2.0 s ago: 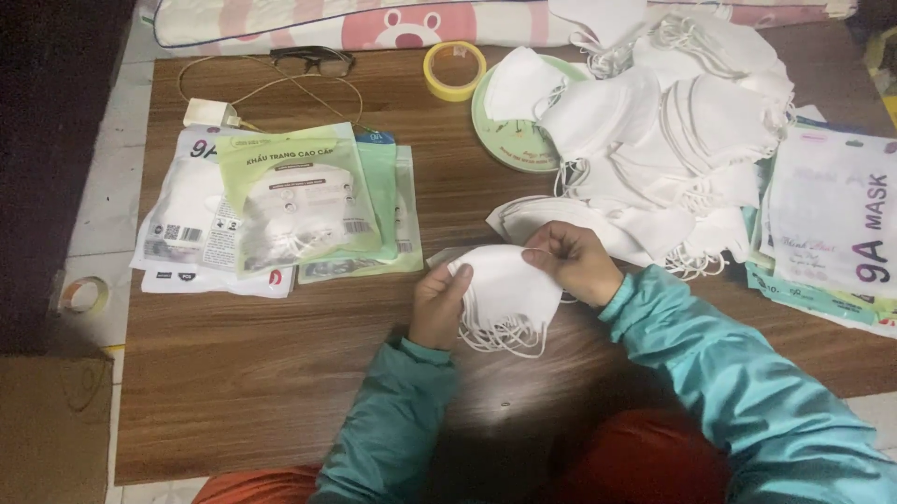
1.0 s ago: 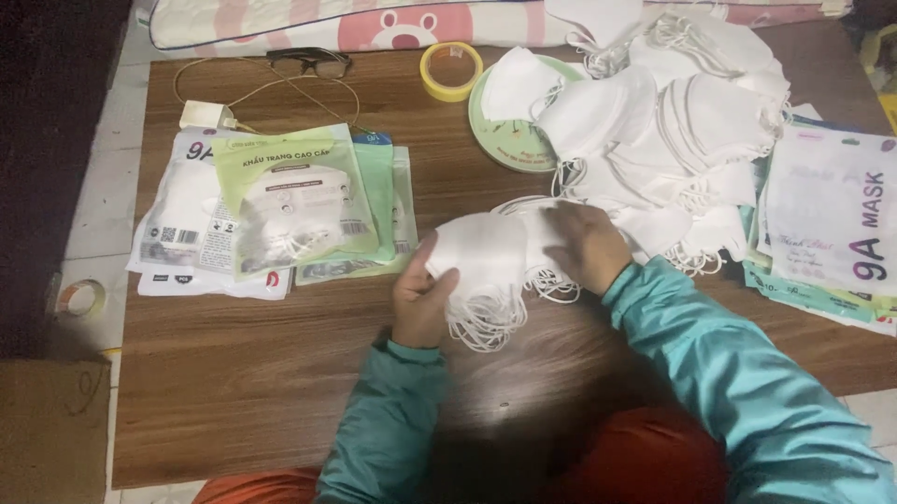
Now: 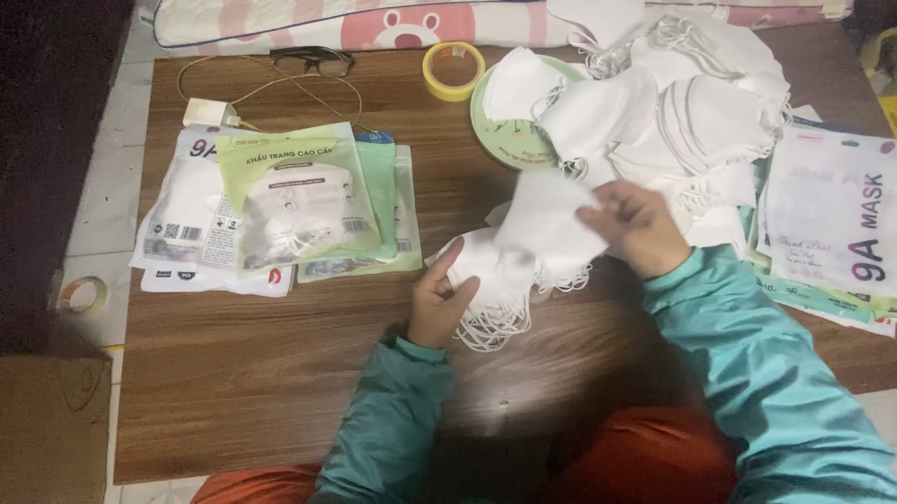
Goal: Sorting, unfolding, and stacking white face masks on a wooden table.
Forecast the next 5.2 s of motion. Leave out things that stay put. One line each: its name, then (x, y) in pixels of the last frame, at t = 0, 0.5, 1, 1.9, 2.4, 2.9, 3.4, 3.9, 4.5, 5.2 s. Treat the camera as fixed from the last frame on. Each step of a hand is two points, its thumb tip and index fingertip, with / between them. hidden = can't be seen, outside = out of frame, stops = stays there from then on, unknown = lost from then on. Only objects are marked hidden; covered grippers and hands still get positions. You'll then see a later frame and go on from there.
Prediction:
white face mask: (549, 224) (502, 284) hidden hidden hidden hidden hidden hidden hidden hidden
white face mask: hidden (547, 216) (541, 232) (507, 278) hidden hidden hidden hidden hidden hidden
white face mask: hidden hidden hidden (542, 215) (542, 215) (544, 229) (545, 256) (501, 286) hidden hidden
white face mask: hidden hidden hidden hidden hidden hidden hidden (538, 212) (534, 226) (565, 212)
left hand: (473, 280)/(456, 239) (457, 267)/(460, 257) (450, 266)/(454, 259) (446, 264)/(457, 260) (449, 264)/(453, 258) (445, 265)/(450, 258) (449, 264)/(453, 259) (458, 266)/(461, 259) stops
right hand: (581, 213)/(587, 201) (523, 262)/(523, 260) (561, 248)/(560, 210) (529, 248)/(529, 248) (532, 237)/(531, 232) (557, 243)/(557, 201) (563, 221)/(558, 214) (512, 259)/(512, 259) (541, 237)/(539, 185) (589, 197)/(585, 183)

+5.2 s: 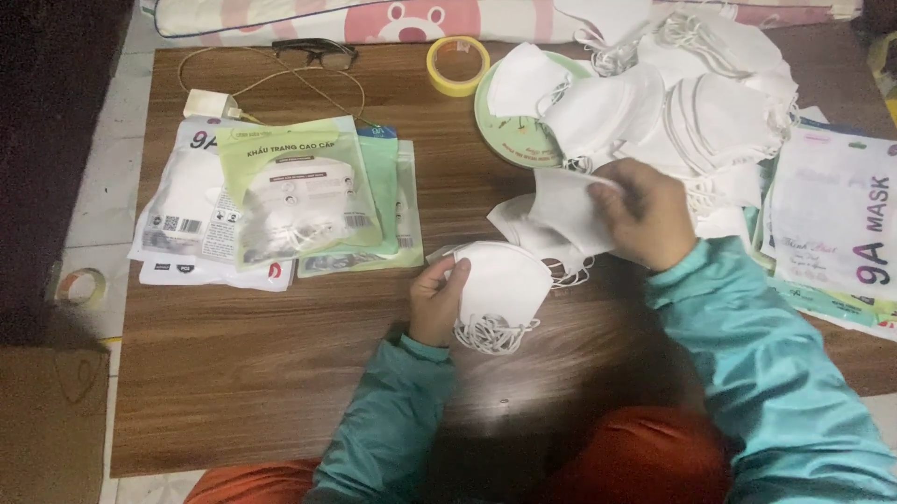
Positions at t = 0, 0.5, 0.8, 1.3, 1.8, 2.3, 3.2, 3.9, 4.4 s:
stack of white face masks: (500, 288) (497, 292) (505, 289) (500, 288) (500, 284) (491, 285) (498, 296) (498, 298) (480, 289)
white face mask: (572, 210) (512, 288) hidden hidden hidden hidden hidden hidden hidden
white face mask: hidden (537, 213) (537, 213) (533, 221) (575, 212) (579, 290) (503, 293) (502, 297) hidden
left hand: (464, 263)/(465, 258) (461, 262)/(468, 256) (472, 266)/(467, 259) (472, 264)/(466, 259) (460, 261)/(463, 254) (461, 261)/(464, 252) (460, 265)/(469, 259) (468, 270)/(480, 262) (424, 261)/(429, 250)
right hand: (596, 195)/(592, 181) (521, 259)/(519, 255) (525, 243)/(526, 239) (544, 236)/(544, 194) (600, 190)/(599, 178) (567, 248)/(564, 237) (506, 261)/(492, 247) (502, 267)/(484, 259) (547, 231)/(549, 193)

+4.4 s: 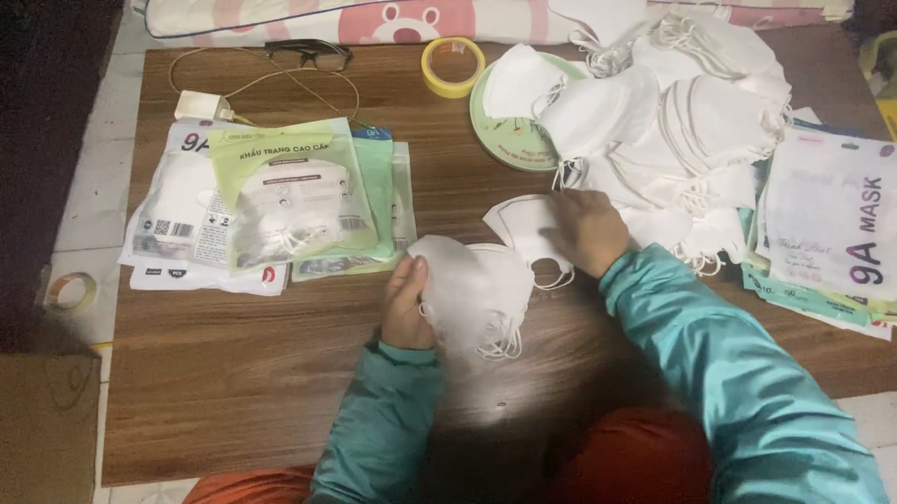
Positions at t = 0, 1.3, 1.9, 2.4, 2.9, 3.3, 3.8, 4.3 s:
stack of white face masks: (476, 291) (488, 290) (489, 284) (495, 277) (514, 287) (536, 321) (547, 377) (594, 366)
white face mask: (535, 228) (497, 282) hidden hidden hidden hidden hidden hidden
white face mask: hidden (518, 216) (518, 216) (518, 219) (510, 223) (520, 244) (538, 280) (594, 252)
left hand: (421, 263)/(425, 252) (441, 262)/(449, 251) (457, 265)/(453, 247) (454, 265)/(455, 245) (469, 273)/(463, 251) (465, 290)/(464, 275) (456, 323)/(456, 308) (491, 292)/(492, 280)
right hand: (543, 232)/(545, 195) (511, 260)/(513, 258) (529, 233)/(530, 231) (531, 226)/(538, 191) (532, 231)/(520, 194) (531, 247)/(542, 239) (545, 285)/(550, 256) (596, 259)/(595, 222)

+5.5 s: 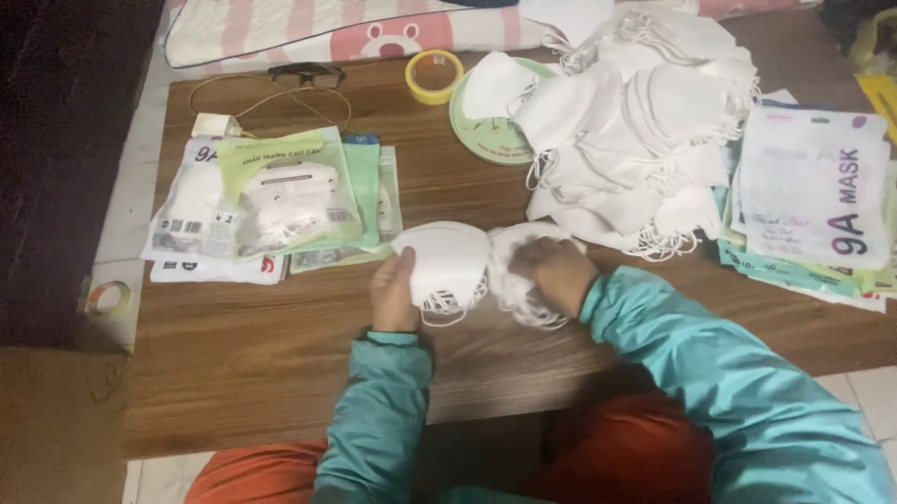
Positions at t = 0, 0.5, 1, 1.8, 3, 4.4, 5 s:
small stack of white face masks: (443, 262) (465, 276) (456, 286) (491, 313) (399, 308) (495, 286) (476, 277)
white face mask: hidden hidden hidden (433, 271) (533, 266) hidden hidden
left hand: (406, 250)/(412, 250) (433, 260)/(438, 262) (427, 274)/(429, 270) (448, 306)/(458, 292) (358, 300)/(350, 285) (449, 270)/(458, 257) (430, 262)/(439, 253)
right hand: (531, 293)/(511, 267) (550, 271)/(539, 237) (551, 252)/(551, 239) (491, 288)/(494, 280) (549, 268)/(536, 236) (507, 267)/(508, 264) (550, 251)/(551, 209)

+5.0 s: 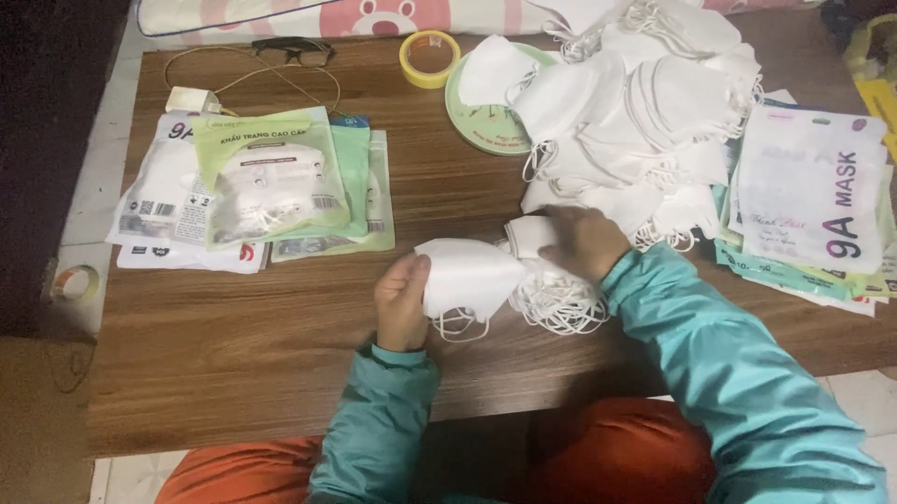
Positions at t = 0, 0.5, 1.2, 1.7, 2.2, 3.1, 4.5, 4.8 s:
small stack of white face masks: (465, 277) (462, 277) (460, 279) (486, 296) (484, 296) (487, 298) (451, 277) (456, 289)
white face mask: (540, 244) (542, 250) (536, 285) (493, 294) hidden hidden hidden hidden
white face mask: hidden hidden hidden hidden hidden hidden (549, 257) (509, 294)
left hand: (418, 261)/(427, 252) (419, 260)/(428, 254) (424, 264)/(429, 255) (440, 272)/(453, 263) (439, 272)/(452, 263) (437, 271)/(452, 266) (414, 266)/(414, 252) (436, 272)/(439, 258)
right hand: (541, 252)/(543, 208) (556, 248)/(555, 217) (540, 253)/(536, 235) (495, 267)/(495, 254) (488, 270)/(484, 252) (492, 268)/(493, 263) (546, 235)/(546, 222) (506, 264)/(505, 254)

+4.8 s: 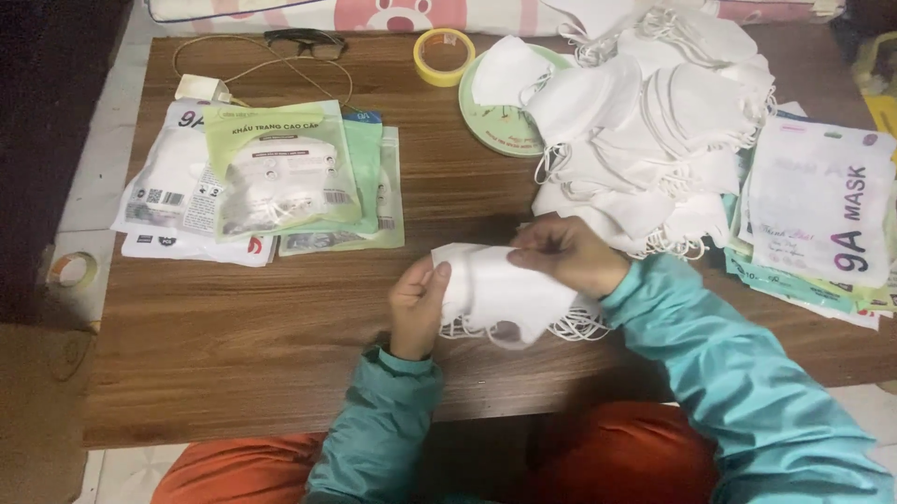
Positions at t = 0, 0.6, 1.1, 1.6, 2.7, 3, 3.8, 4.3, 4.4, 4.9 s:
small stack of white face masks: (462, 284) (490, 293) (472, 279) (466, 276) (491, 299) (484, 304) (498, 305) (470, 282) (457, 282) (461, 277)
white face mask: (516, 291) (495, 291) hidden hidden hidden hidden hidden hidden hidden hidden
white face mask: hidden hidden (554, 252) (559, 256) (496, 296) hidden hidden hidden hidden hidden
left hand: (443, 267)/(446, 253) (450, 273)/(460, 255) (434, 264)/(437, 249) (430, 262)/(430, 245) (450, 273)/(461, 261) (449, 272)/(458, 264) (455, 275)/(466, 266) (425, 262)/(432, 255) (411, 257)/(422, 251) (419, 259)/(420, 247)
right hand: (514, 261)/(513, 250) (491, 263)/(495, 254) (548, 249)/(550, 214) (557, 232)/(558, 214) (490, 265)/(490, 245) (487, 270)/(484, 259) (491, 272)/(495, 268) (530, 228)/(531, 224) (546, 235)/(549, 220) (555, 233)/(553, 214)

